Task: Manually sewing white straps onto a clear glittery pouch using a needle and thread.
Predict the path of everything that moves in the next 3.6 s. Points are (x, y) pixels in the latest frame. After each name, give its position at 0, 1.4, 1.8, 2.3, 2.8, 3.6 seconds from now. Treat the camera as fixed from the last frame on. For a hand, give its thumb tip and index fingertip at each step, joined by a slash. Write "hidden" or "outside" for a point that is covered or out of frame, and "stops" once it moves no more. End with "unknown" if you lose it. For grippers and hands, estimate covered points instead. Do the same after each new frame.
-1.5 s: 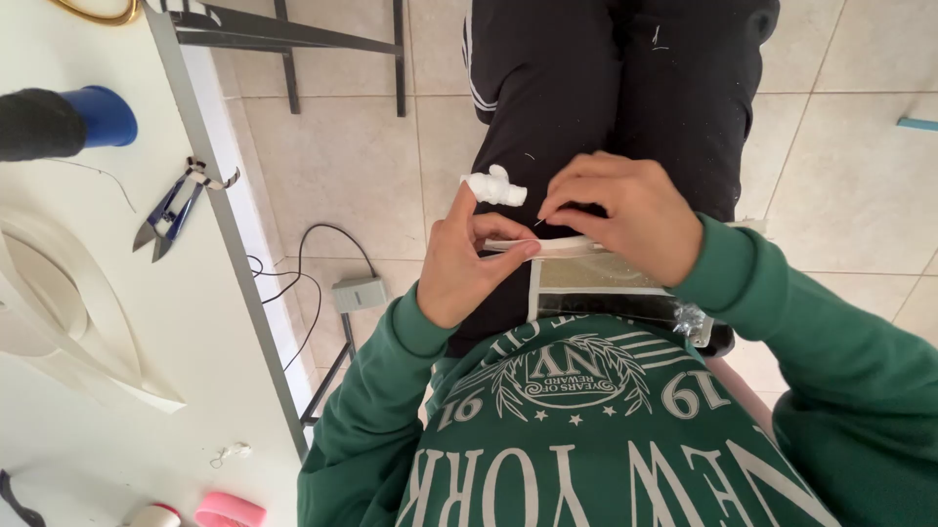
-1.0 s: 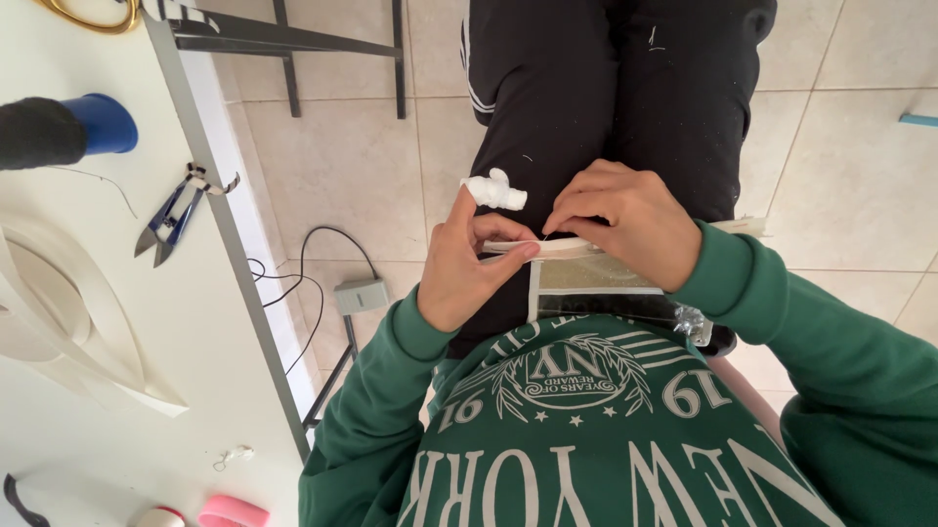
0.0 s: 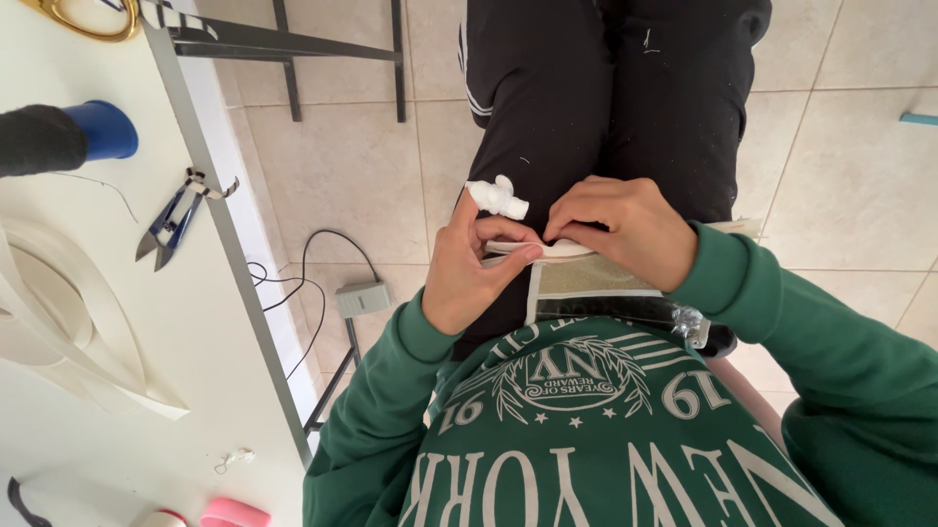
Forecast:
clear glittery pouch with white straps: (613, 284) (613, 286) (608, 274) (592, 221) (592, 217) (587, 257)
left hand: (541, 247)/(513, 198) (542, 253)/(505, 224) (548, 264)/(531, 264) (520, 271)/(501, 272) (529, 252)/(510, 260) (529, 244)/(490, 256)
right hand: (556, 229)/(554, 239) (556, 227)/(555, 238) (558, 218)/(554, 232) (549, 201)/(529, 224) (554, 192)/(527, 220) (540, 225)/(535, 242)

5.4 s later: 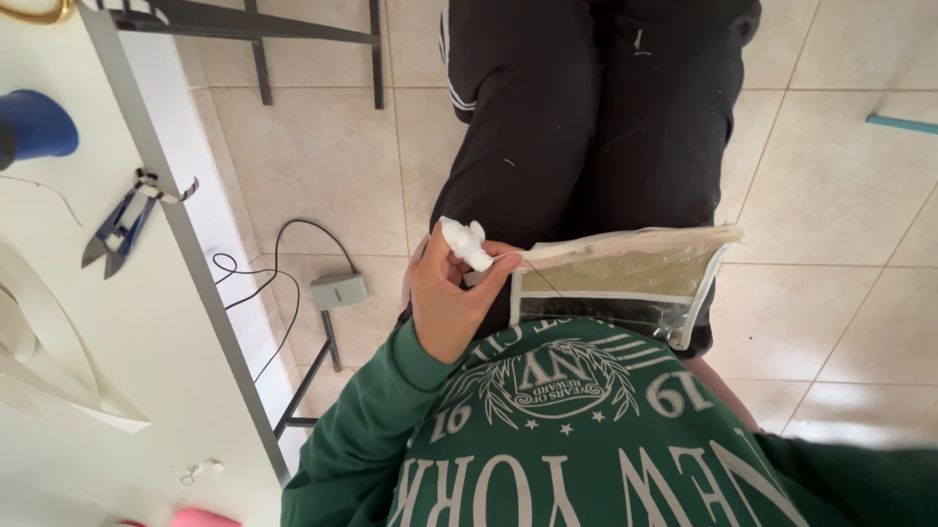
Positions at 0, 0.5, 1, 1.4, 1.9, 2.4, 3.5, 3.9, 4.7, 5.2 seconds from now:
clear glittery pouch with white straps: (616, 283) (605, 293) (601, 298) (605, 299) (597, 297) (617, 268) (649, 266) stops
sewing needle with thread: hidden (528, 261) (531, 252) (544, 254) (542, 248) hidden (546, 269) stops
left hand: (519, 258)/(475, 266) (520, 263)/(480, 275) (530, 257)/(498, 246) (528, 255)/(507, 241) (539, 255)/(509, 240) (537, 253)/(509, 243) (547, 259)/(510, 255) (543, 258)/(508, 260) (543, 260)/(510, 261) (540, 267)/(519, 277)
right hand: (803, 386)/(772, 361) (537, 261)/(539, 259) (536, 257)/(546, 254) (549, 255)/(563, 252) (550, 249)/(559, 247) (608, 292)/(567, 284) (560, 275)/(558, 283) stops

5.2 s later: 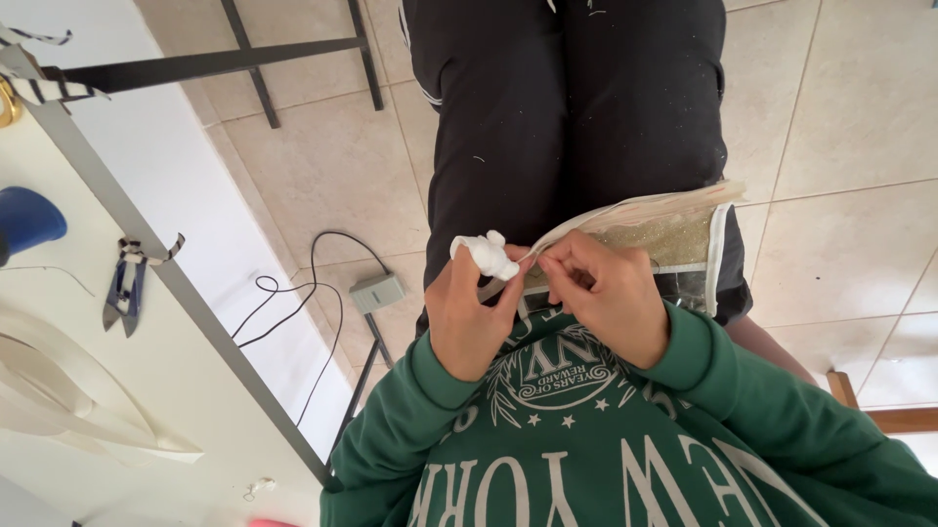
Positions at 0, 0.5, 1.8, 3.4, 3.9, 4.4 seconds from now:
clear glittery pouch with white straps: (640, 243) (611, 245) (605, 242) (610, 266) (618, 265) (606, 279)
sewing needle with thread: (533, 261) hidden hidden hidden hidden (553, 246)
left hand: (529, 261)/(505, 276) (493, 302)/(510, 287) (504, 319)/(521, 300) (509, 261)/(486, 280) (508, 257)/(491, 278) (501, 258)/(482, 277)
right hand: (549, 262)/(547, 278) (535, 279)/(537, 294) (542, 289)/(542, 287) unknown

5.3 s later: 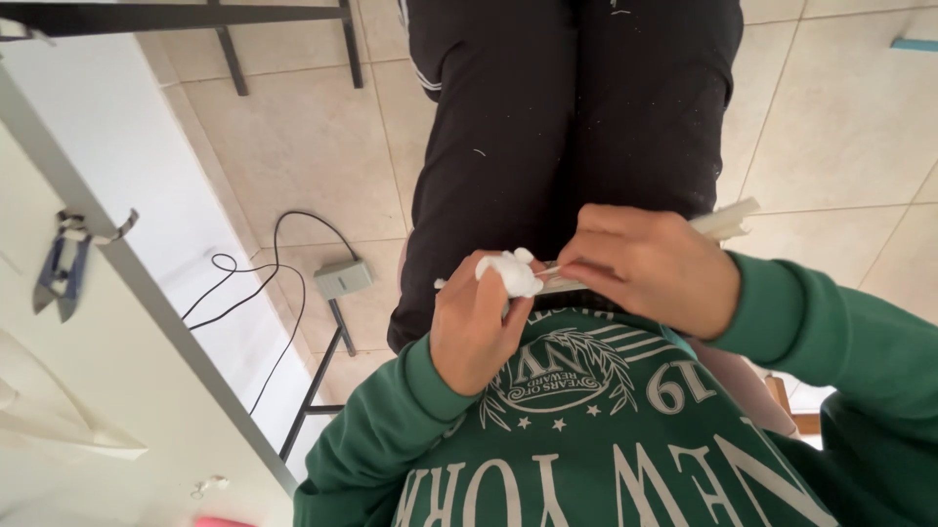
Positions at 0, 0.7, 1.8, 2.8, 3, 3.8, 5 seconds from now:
clear glittery pouch with white straps: (601, 281) (600, 268) (599, 275) (604, 286) (605, 286) (606, 286) (592, 261)
left hand: (534, 277)/(515, 290) (531, 320)/(528, 325) (507, 332)/(517, 342) (539, 270)/(514, 276) (541, 269)/(513, 271) (543, 269)/(513, 273) (500, 331)/(527, 317)
right hand: (560, 265)/(574, 269) (572, 306)/(571, 296) (562, 248)/(562, 265) (561, 244)/(554, 266) (561, 242)/(557, 259) (568, 238)/(565, 257) (564, 249)/(575, 268)

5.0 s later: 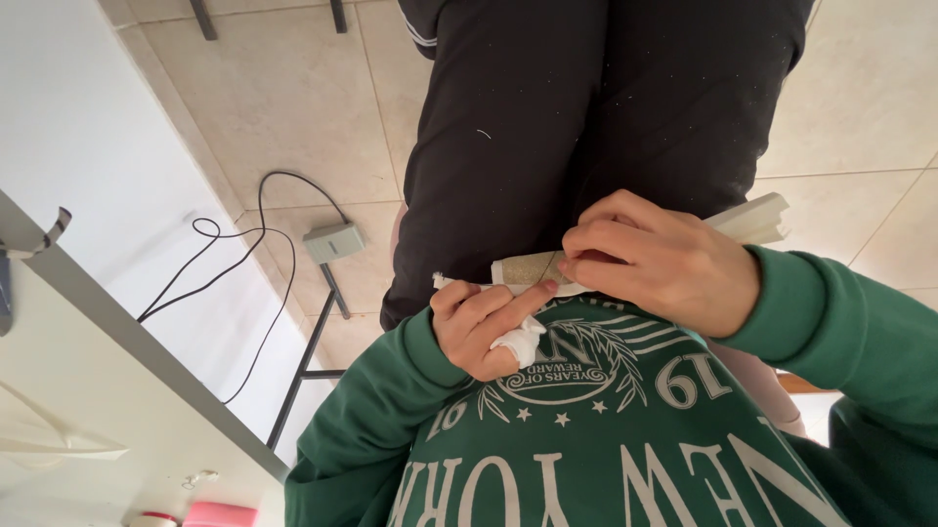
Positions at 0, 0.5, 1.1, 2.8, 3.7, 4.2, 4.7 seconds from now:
clear glittery pouch with white straps: (608, 266) (612, 285) (613, 285) (616, 295) (655, 276) (639, 286) (630, 285)
sewing needle with thread: (557, 269) (558, 253) (557, 250) hidden hidden (572, 242) (581, 245)
left hand: (503, 338)/(533, 319) (543, 261)/(522, 288) (542, 254)/(517, 276) (552, 257)/(513, 275) (552, 252)/(524, 264) (541, 256)/(538, 247) (557, 244)/(535, 206)
right hand: (579, 256)/(589, 273) (578, 227)/(568, 252) (573, 230)/(571, 245) (571, 261)/(560, 258) unknown

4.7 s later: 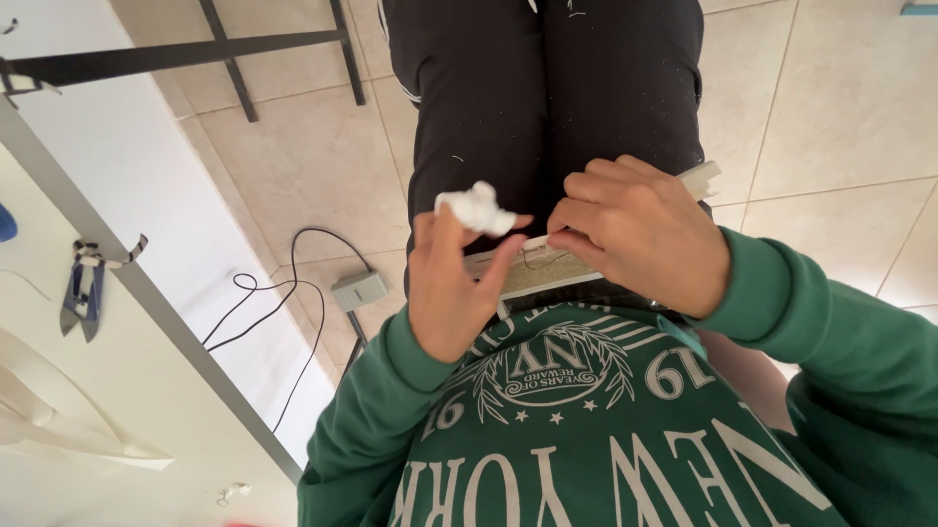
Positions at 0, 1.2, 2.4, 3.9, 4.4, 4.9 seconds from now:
clear glittery pouch with white straps: (594, 274) (621, 242) (636, 236) (596, 277) (609, 263) (617, 262)
sewing needle with thread: (547, 243) (569, 276) (552, 262) hidden hidden hidden
left hand: (521, 240)/(499, 209) (533, 239)/(505, 230) (551, 249)/(510, 254) (530, 284)/(534, 285) (543, 243)/(520, 257) (531, 247)/(525, 258)
right hand: (550, 235)/(562, 231) (577, 289)/(586, 287) (561, 261)/(556, 288) (574, 230)/(574, 230) unknown

